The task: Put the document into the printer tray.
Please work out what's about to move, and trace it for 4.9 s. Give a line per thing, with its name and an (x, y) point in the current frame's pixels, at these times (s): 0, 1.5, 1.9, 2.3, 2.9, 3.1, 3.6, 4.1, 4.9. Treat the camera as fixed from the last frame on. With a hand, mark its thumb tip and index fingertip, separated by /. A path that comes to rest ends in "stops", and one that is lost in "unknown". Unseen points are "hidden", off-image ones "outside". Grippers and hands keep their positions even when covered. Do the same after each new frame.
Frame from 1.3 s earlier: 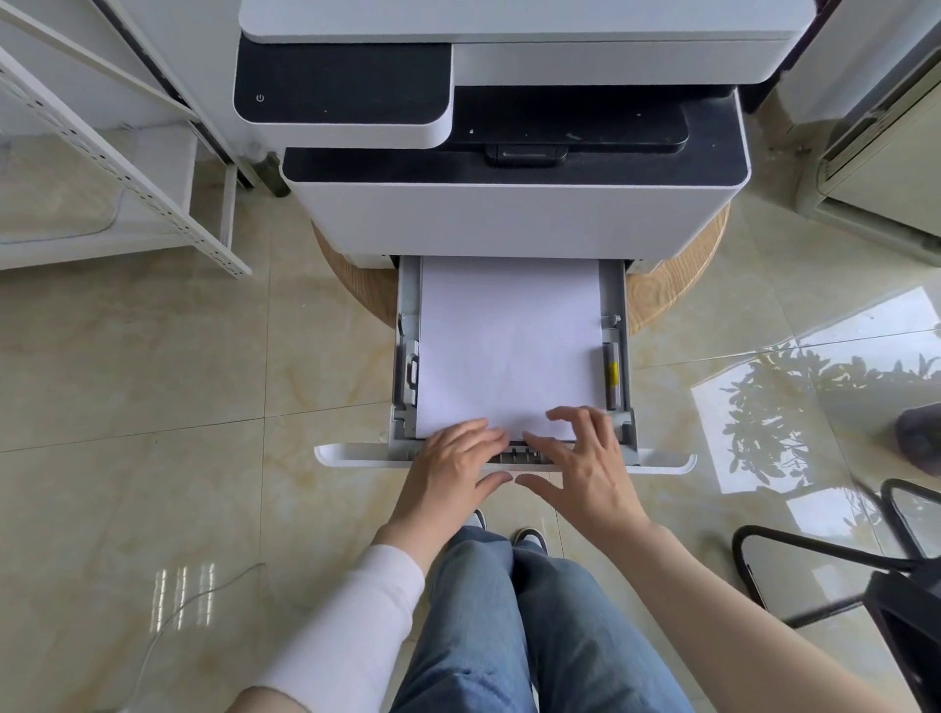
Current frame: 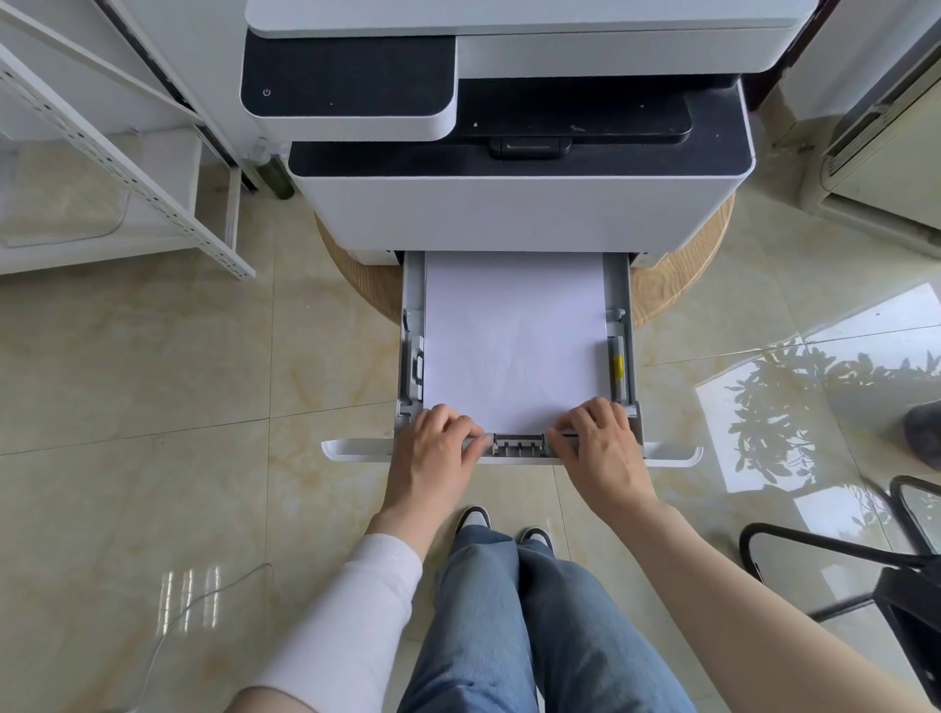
white and grey printer paper tray: (515, 362) (515, 362) (515, 362) (515, 362) (515, 362) (519, 363) (517, 357) (517, 294) (517, 269)
stack of white paper: (516, 343) (516, 343) (516, 343) (516, 343) (516, 343) (516, 343) (516, 337) (516, 282) (515, 264)
left hand: (484, 438)/(473, 446) (413, 380)/(412, 357) (420, 371)/(411, 357) (415, 367)/(411, 358) (431, 388)/(411, 354) (449, 461)/(401, 394) (420, 469)/(389, 423) (419, 384)/(379, 333) (422, 284)/(323, 218)
right hand: (553, 429)/(564, 432) (619, 373)/(618, 366) (617, 363)/(617, 366) (617, 364)/(615, 370) (591, 399)/(629, 367) (593, 469)/(650, 401) (596, 460)/(646, 409) (595, 384)/(649, 340) (600, 289)/(703, 228)

